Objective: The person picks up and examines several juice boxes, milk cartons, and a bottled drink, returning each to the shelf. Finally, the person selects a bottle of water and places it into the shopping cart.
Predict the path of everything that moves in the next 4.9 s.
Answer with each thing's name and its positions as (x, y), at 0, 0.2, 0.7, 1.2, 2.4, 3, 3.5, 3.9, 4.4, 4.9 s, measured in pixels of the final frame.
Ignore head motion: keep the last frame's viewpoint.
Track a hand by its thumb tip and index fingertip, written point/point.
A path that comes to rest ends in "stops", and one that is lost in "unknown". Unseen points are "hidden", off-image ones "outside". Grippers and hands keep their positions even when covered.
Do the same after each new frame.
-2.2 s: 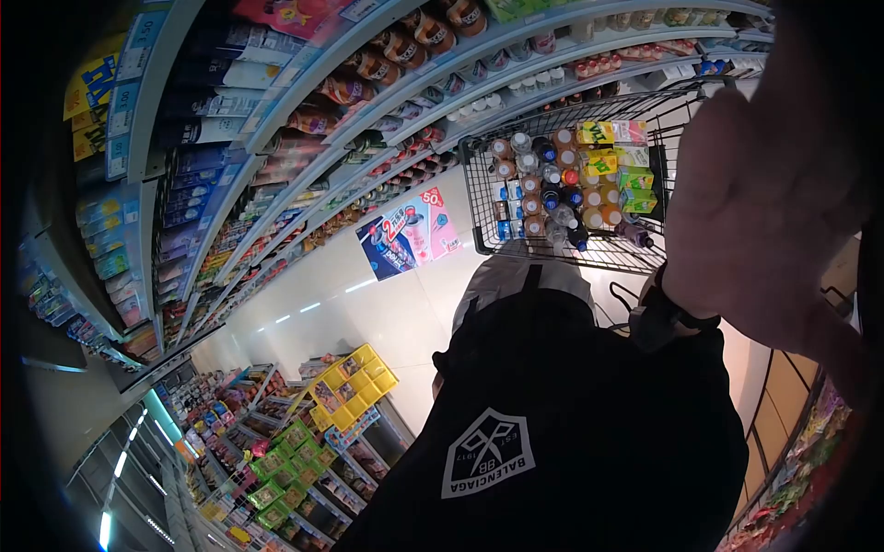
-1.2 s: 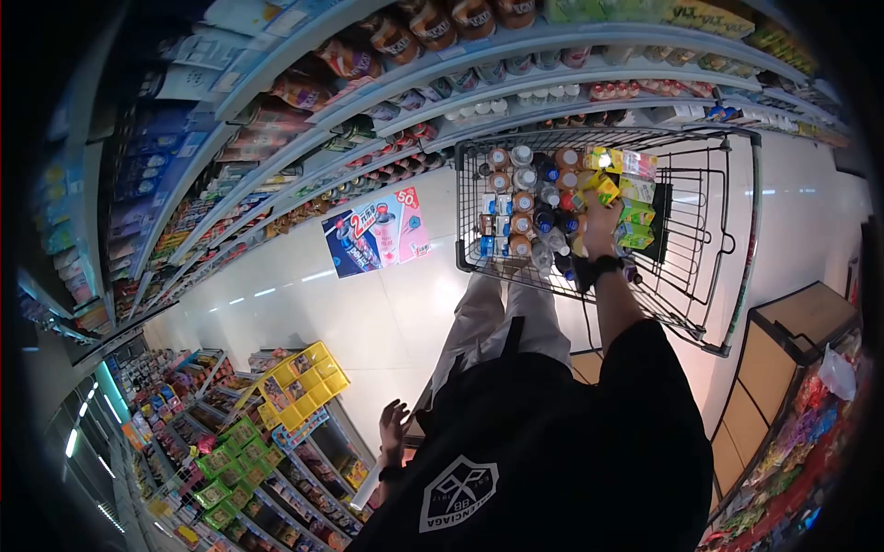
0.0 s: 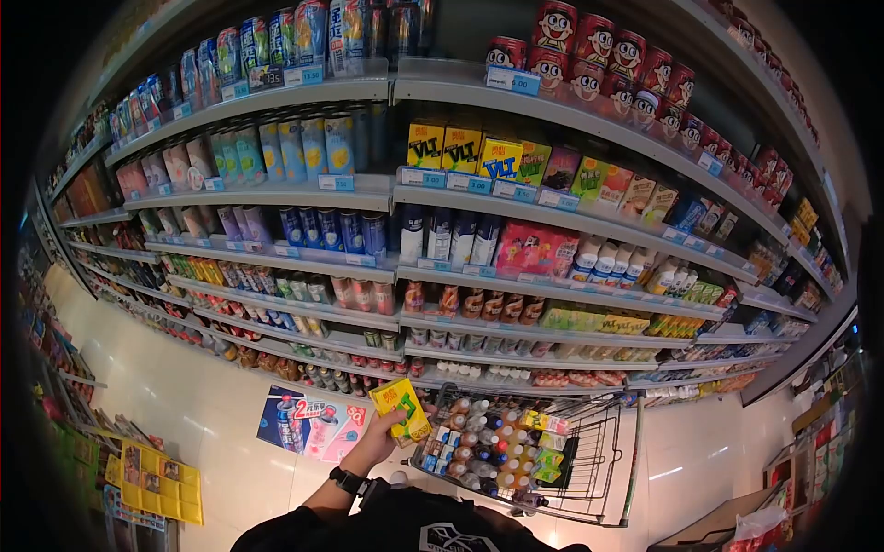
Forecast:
yellow VLT lemon tea carton: (401, 411) (393, 409) (388, 415) (379, 416) (369, 402) (362, 408) (426, 413) (396, 421) (432, 415) (459, 407)
left hand: (405, 413)/(418, 394) (397, 410)/(411, 388) (387, 416)/(399, 398) (382, 415)/(394, 399) (373, 398)/(386, 378) (316, 379)/(387, 369) (396, 394)/(429, 382) (359, 379)/(428, 368) (389, 405)/(424, 375) (450, 425)/(424, 393)
right hand: (468, 516)/(466, 513) (457, 523)/(454, 515) (454, 519)/(448, 509) (461, 523)/(460, 510) (478, 509)/(477, 507) (494, 504)/(497, 492) (429, 441)/(450, 395) (406, 459)/(424, 428) (428, 452)/(459, 413) (483, 420)/(473, 397)

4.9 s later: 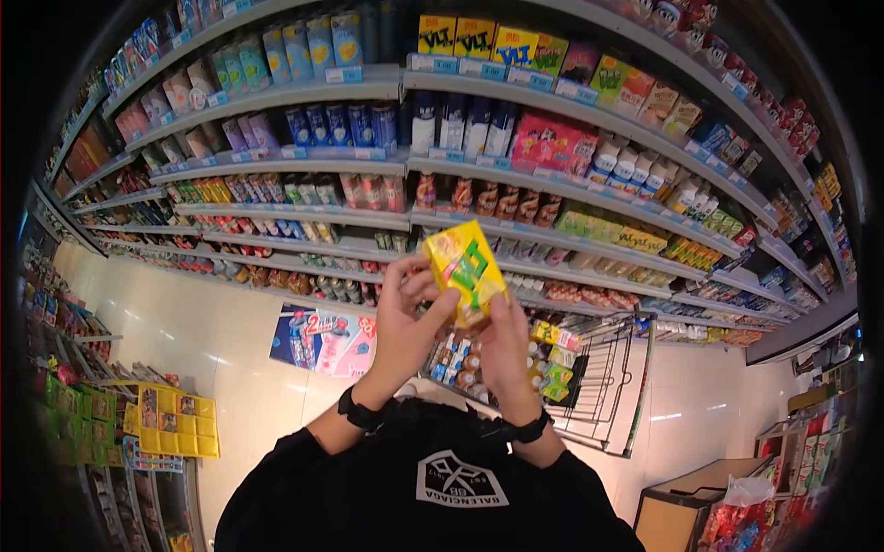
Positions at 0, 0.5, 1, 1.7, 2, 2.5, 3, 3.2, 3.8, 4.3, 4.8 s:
yellow VLT lemon tea carton: (467, 273) (462, 278) (438, 273) (524, 185) (515, 187) (563, 242) (594, 267) (585, 278) (500, 264) (473, 191) (465, 160)
left hand: (457, 297)/(431, 264) (461, 310)/(455, 268) (407, 280)/(428, 244) (409, 278)/(410, 248) (414, 279)/(417, 254) (467, 300)/(472, 276) (503, 330)/(504, 307) (508, 332)/(508, 312) (474, 269)/(500, 273) (442, 198)/(460, 202) (442, 193)/(449, 166)
right hand: (493, 298)/(483, 275) (466, 317)/(492, 285) (429, 333)/(443, 309) (502, 201)/(563, 177) (546, 191)/(531, 160) (601, 228)/(563, 182) (628, 260)/(586, 218) (601, 277)/(567, 230) (525, 261)/(523, 222) (470, 188)/(505, 168) (456, 159)/(499, 140)

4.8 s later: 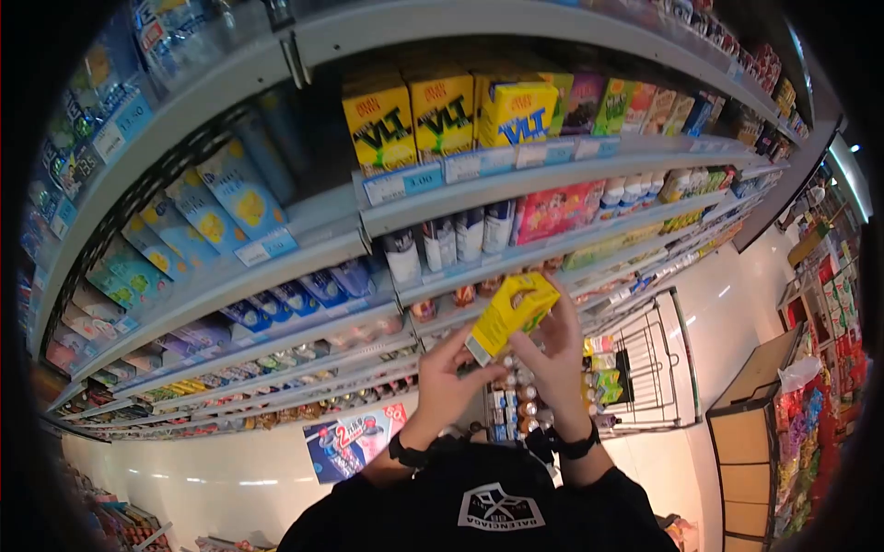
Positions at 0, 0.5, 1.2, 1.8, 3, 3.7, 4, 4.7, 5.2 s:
yellow VLT lemon tea carton: (511, 317) (624, 219) (564, 151) (533, 179) (601, 179) (497, 133) (457, 108) (450, 119) (450, 119)
left hand: (499, 368)/(482, 320) (458, 385)/(444, 348) (411, 410)/(406, 392) (415, 392)/(419, 373) (417, 376)/(417, 360) (441, 376)/(441, 362) (436, 383)/(436, 368) (452, 421)/(446, 401) (450, 501)/(443, 494)
right hand: (513, 336)/(546, 274) (595, 242)/(663, 208) (522, 162)/(599, 125) (574, 163)/(524, 127) (620, 182)/(634, 151) (451, 165)/(546, 151) (425, 135)/(478, 85) (556, 383)/(560, 374) (603, 390)/(603, 400)

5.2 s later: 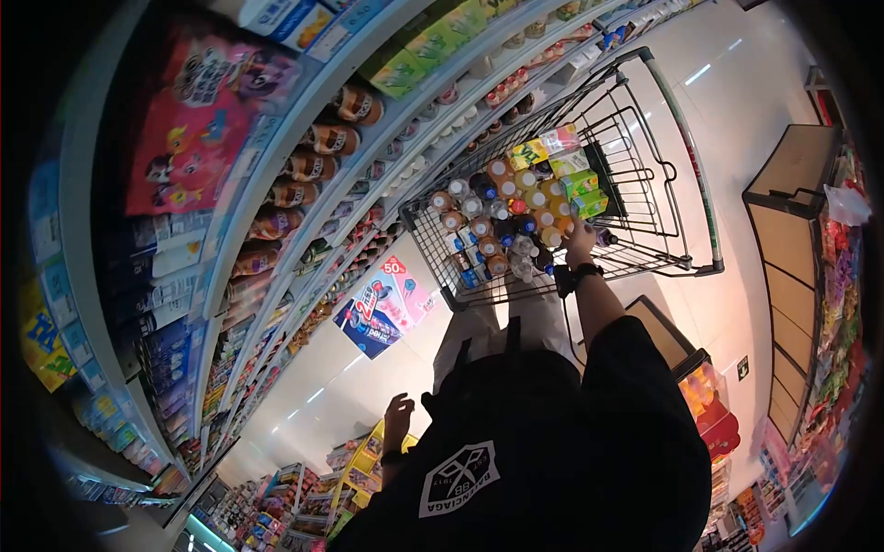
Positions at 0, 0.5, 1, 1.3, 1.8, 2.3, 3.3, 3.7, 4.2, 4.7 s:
green VLT carton with white and green lettering: (590, 204) (584, 206) (483, 339) (388, 490) (311, 537) (312, 534) (364, 506) (325, 506) (308, 505) (285, 492)
left hand: (410, 402)/(405, 393) (415, 400)/(411, 392) (394, 402)/(382, 380) (352, 510)/(327, 489) (325, 549)/(313, 514) outside/(273, 506) outside/(325, 548) (373, 541)/(295, 519) (305, 519)/(295, 486) (341, 515)/(289, 537)
right hand: (572, 213)/(580, 220) (590, 206)/(575, 206) (537, 342)/(441, 340) (437, 504)/(353, 486) (347, 543)/outside (356, 536)/outside (401, 501)/(352, 475) (356, 544)/(308, 512) outside (298, 536)/(263, 515)

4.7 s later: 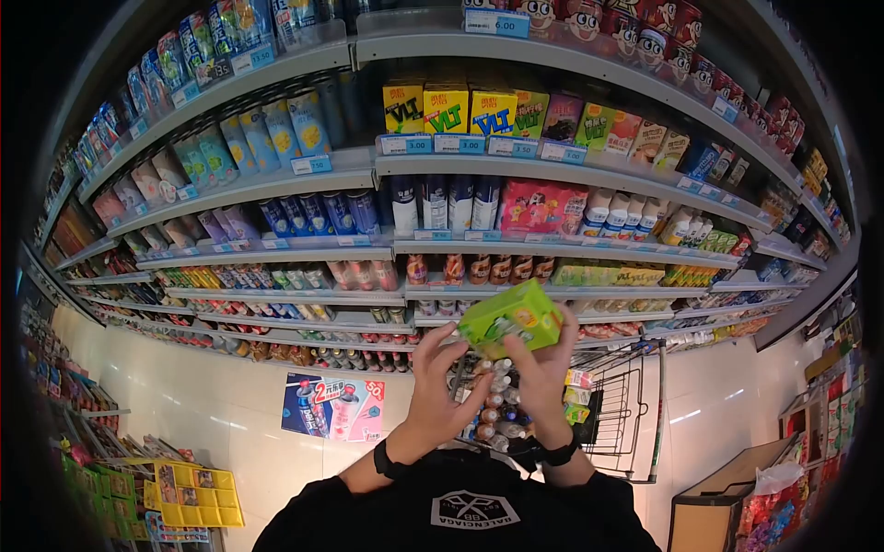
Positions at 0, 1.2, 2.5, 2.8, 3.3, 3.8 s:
green VLT carton with white and green lettering: (510, 320) (598, 121) hidden hidden (594, 126) (594, 126)
green VLT carton with red-outlined lettering: (576, 413) (576, 413) (579, 410) (580, 388) (518, 379) (347, 392)
left hand: (485, 378)/(464, 345) (419, 397)/(401, 371) (489, 419)/(480, 403) (494, 416)/(486, 399) (463, 414)/(464, 391) (340, 397)/(330, 354)
right hand: (512, 336)/(547, 298) (558, 127)/(567, 107) (562, 410)/(568, 410) (583, 402)/(570, 392) (516, 403)/(524, 370) (374, 434)/(407, 396)

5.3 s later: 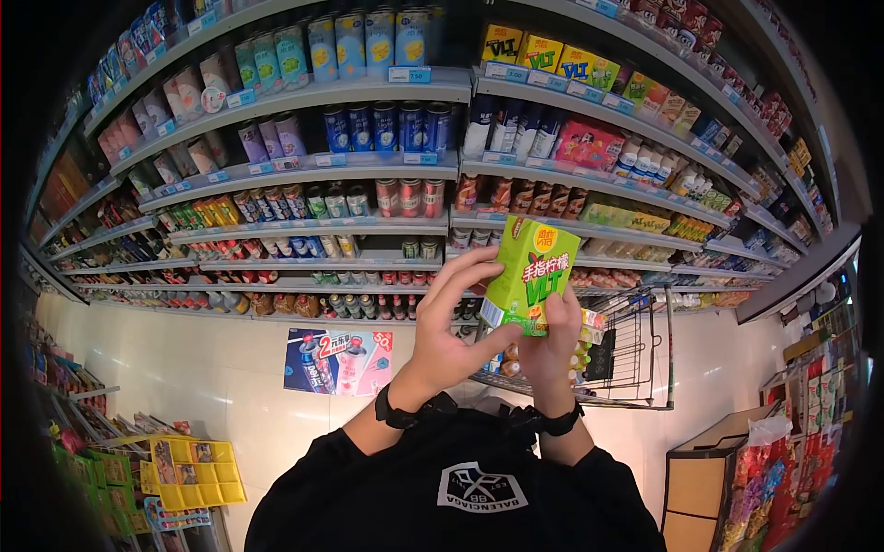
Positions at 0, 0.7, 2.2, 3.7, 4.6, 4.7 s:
green VLT carton with red-outlined lettering: (530, 276) (559, 269) (516, 80) hidden hidden hidden
left hand: (520, 332)/(499, 268) (542, 332)/(532, 279) (535, 109)/(502, 62) (564, 128)/(556, 102) (499, 372)/(490, 364) (514, 366)/(505, 357)
right hand: (549, 299)/(540, 261) (587, 278)/(567, 250) (561, 185)/(572, 167) (589, 349)/(589, 351) (601, 326)/(597, 334) (603, 323)/(599, 327)

